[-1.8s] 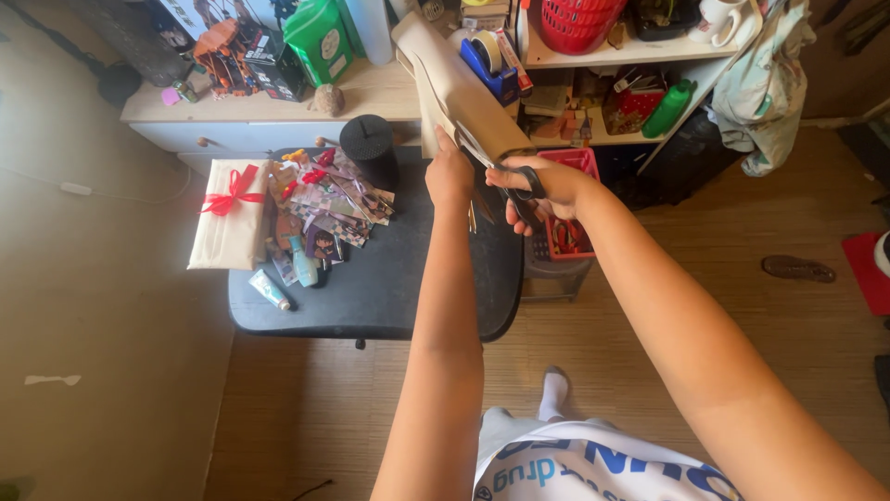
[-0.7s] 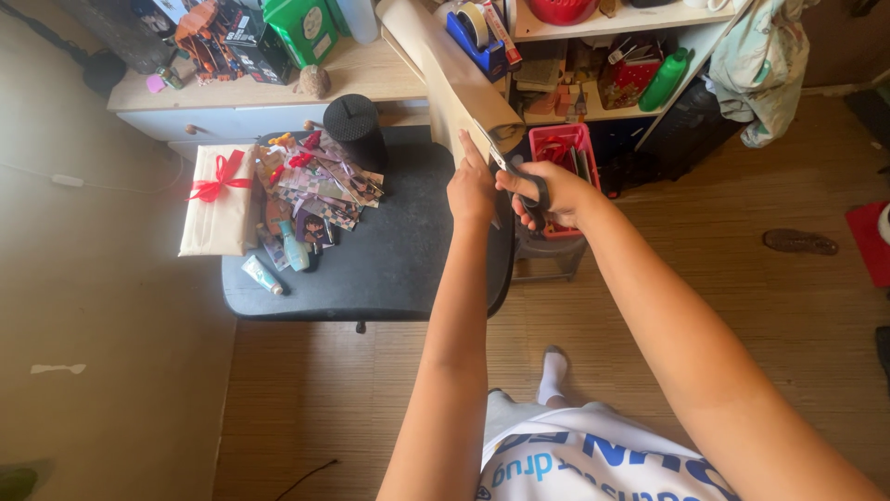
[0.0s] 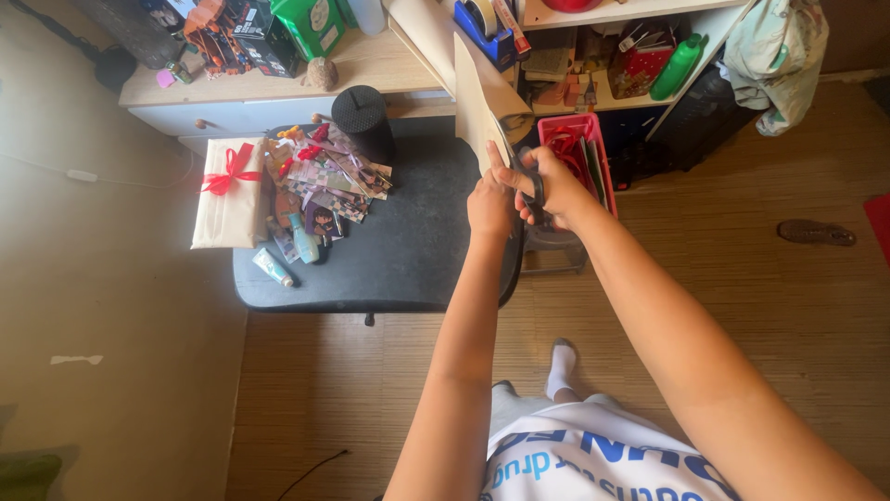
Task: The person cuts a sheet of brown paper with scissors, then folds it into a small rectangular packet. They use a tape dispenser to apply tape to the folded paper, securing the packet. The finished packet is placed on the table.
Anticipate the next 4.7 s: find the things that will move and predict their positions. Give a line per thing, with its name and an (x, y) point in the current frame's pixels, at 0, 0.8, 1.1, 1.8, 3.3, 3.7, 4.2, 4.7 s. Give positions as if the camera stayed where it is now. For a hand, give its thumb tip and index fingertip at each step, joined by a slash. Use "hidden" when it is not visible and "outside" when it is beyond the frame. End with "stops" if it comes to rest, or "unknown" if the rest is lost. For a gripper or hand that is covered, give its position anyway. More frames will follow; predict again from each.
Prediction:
black-handled scissors: (520, 173) (537, 196) (542, 191) (554, 193) (597, 201) (584, 210) (579, 211) (567, 211)
brown paper sheet: (476, 109) (452, 146) (477, 150) (488, 152) (509, 205) (500, 215) (495, 205) (503, 219)
left hand: (513, 181)/(487, 144) (461, 123)/(469, 138) (481, 124)/(492, 139) (473, 108)/(483, 131) (447, 140)/(449, 112) (445, 153)/(428, 156) (440, 154)/(438, 151) (455, 166)/(456, 164)
right hand: (500, 173)/(518, 161) (529, 225)/(528, 173) (531, 217)/(540, 162) (541, 221)/(544, 157) (607, 217)/(564, 189) (613, 225)/(552, 197) (584, 236)/(548, 187) (578, 231)/(542, 181)

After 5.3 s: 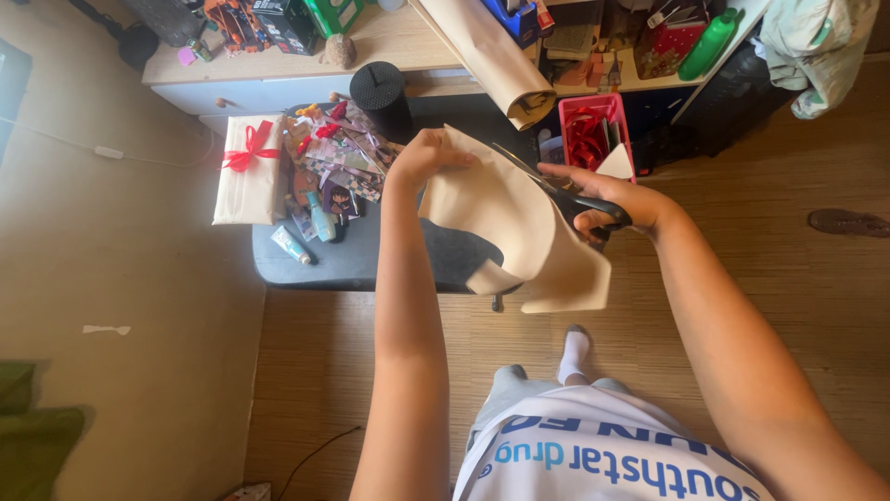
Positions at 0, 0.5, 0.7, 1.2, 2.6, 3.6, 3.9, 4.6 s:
black-handled scissors: (565, 198) (555, 193) (558, 187) (537, 189) (498, 126) (521, 145) (506, 139) (479, 179)
brown paper sheet: (512, 220) (509, 218) (513, 222) (505, 229) (477, 203) (470, 152) (474, 187) (470, 195)
left hand: (471, 160)/(465, 154) (464, 157)/(467, 148) (464, 159)/(465, 152) (466, 175)/(470, 164) (468, 149)/(467, 140) (488, 159)/(484, 151) (500, 220)/(472, 187) (425, 239)/(411, 242)
right hand: (578, 226)/(543, 169) (562, 224)/(539, 162) (572, 220)/(535, 159) (553, 214)/(517, 160) (508, 156)/(488, 115) (524, 170)/(528, 141) (507, 160)/(511, 128) (479, 215)/(494, 178)

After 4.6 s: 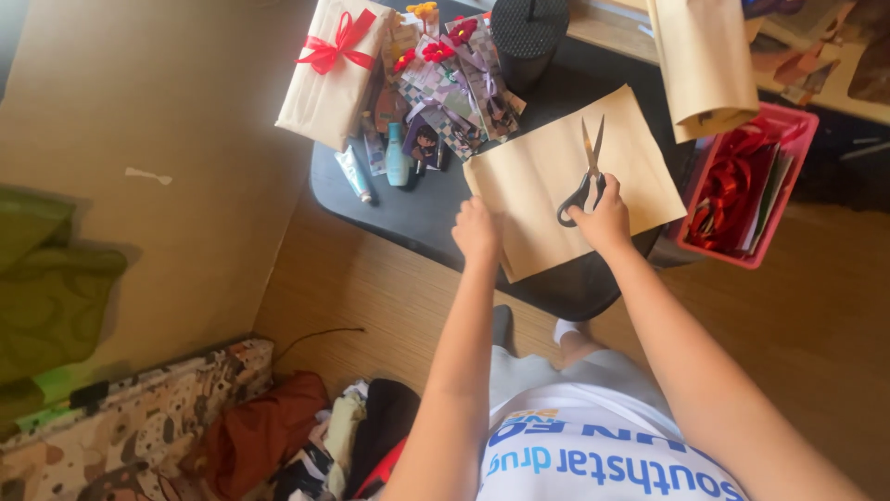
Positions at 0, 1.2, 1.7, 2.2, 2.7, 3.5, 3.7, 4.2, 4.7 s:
black-handled scissors: (591, 174) (622, 161) (611, 164) stops
brown paper sheet: (570, 184) (512, 171) (494, 206) (521, 209) (525, 204) (540, 205) (539, 206) (535, 211) (531, 210)
left hand: (498, 213)/(481, 208) (439, 188)/(440, 181) (411, 214)/(407, 213) (390, 197)/(377, 178) (439, 215)/(451, 199) (497, 238)/(499, 197) (497, 240)/(498, 194) (493, 247)/(493, 195) (495, 248)/(509, 200)
right hand: (569, 211)/(608, 175) (600, 181)/(617, 160) (514, 245)/(508, 225) (450, 245)/(462, 213) (433, 244)/(474, 212) (516, 230)/(529, 227) (516, 232)/(529, 229) (513, 181)/(528, 149) (566, 237)/(598, 220)

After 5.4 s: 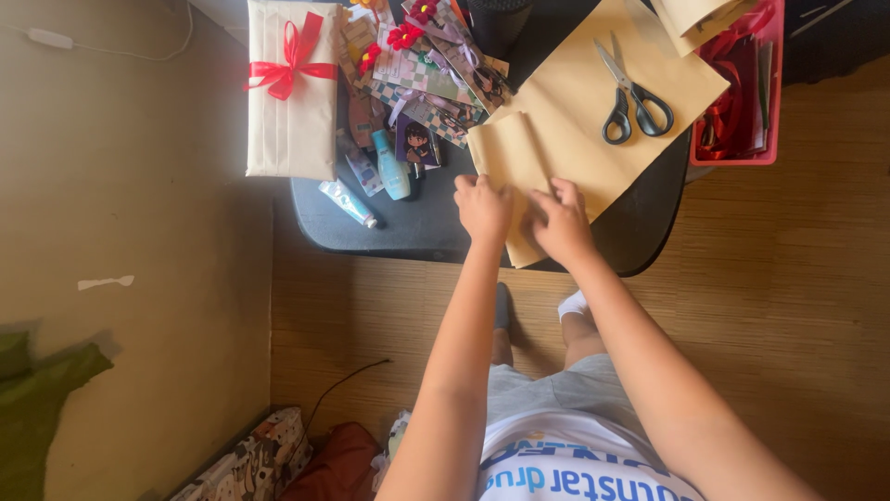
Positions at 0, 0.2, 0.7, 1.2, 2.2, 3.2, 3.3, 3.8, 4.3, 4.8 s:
brown paper sheet: (520, 178) (528, 180) (560, 175) (548, 168) (517, 158) (515, 159) (516, 159) (538, 152) (522, 157) (525, 149)
left hand: (510, 184)/(491, 183) (524, 170)/(511, 172) (514, 180)/(521, 126) (532, 220)/(520, 173) (525, 179)/(521, 177) (530, 201)/(529, 142) (529, 201)/(527, 145) (569, 153)/(538, 155) (529, 171)/(507, 166) (521, 177)/(513, 140)
right hand: (531, 218)/(531, 192) (533, 199)/(561, 177) (587, 200)/(616, 157) (602, 187)/(603, 149) (537, 177)/(545, 167) (549, 188)/(540, 161) (563, 180)/(567, 148) (578, 160)/(583, 151) (547, 190)/(561, 153) (555, 169)/(566, 137)

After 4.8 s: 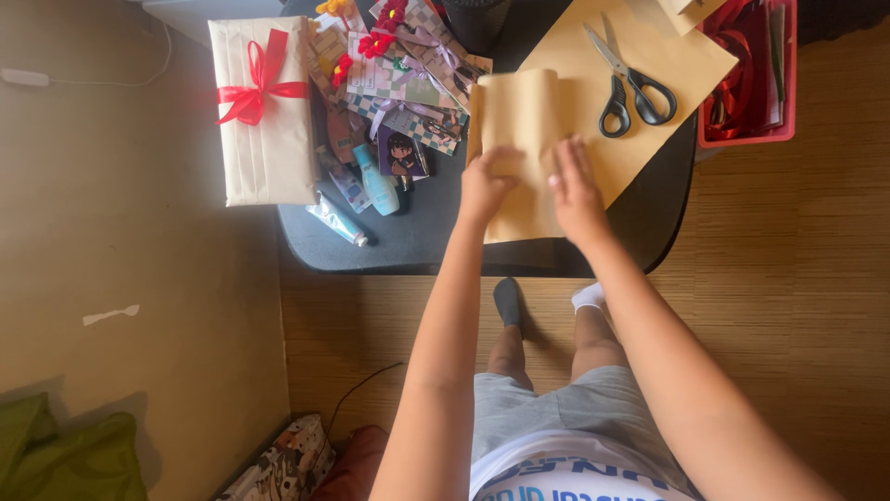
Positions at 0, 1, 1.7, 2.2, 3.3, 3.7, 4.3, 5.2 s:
brown paper sheet: (521, 153) (564, 182) (541, 200) (539, 195) (543, 199) (544, 201) (545, 202) (537, 195)
left hand: (519, 182)/(508, 144) (502, 146)/(500, 136) (510, 215)/(502, 169) (522, 190)/(523, 175) (506, 182)/(498, 181) (486, 179)/(476, 183) (536, 215)/(529, 177) (540, 219)/(522, 167)
right hand: (554, 172)/(563, 138) (607, 144)/(612, 136) (550, 213)/(545, 171) (555, 190)/(550, 170) (566, 175)/(575, 167) (567, 172)/(578, 166) (570, 171)/(580, 166) (536, 206)/(536, 170)

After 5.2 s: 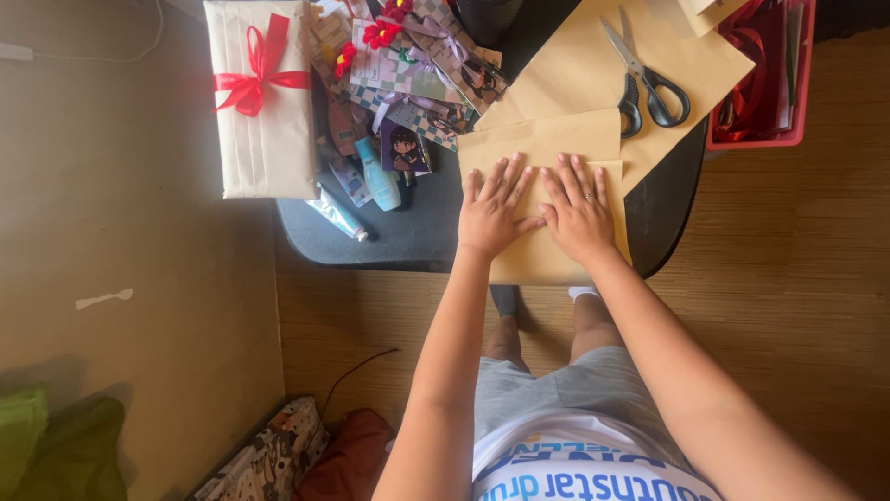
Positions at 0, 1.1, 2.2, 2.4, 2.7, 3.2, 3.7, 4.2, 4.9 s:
left hand: (546, 219)/(530, 165) (505, 223)/(494, 184) (509, 218)/(501, 194) (508, 223)/(499, 195) (508, 218)/(501, 192) (509, 214)/(500, 196) (509, 204)/(499, 201) (504, 199)/(509, 172) (543, 216)/(545, 185)
right hand: (541, 206)/(544, 169) (575, 205)/(580, 177) (592, 214)/(593, 189) (596, 217)/(595, 190) (598, 211)/(594, 187) (600, 197)/(597, 184) (597, 194)/(600, 188) (595, 185)/(607, 183) (556, 203)/(548, 184)

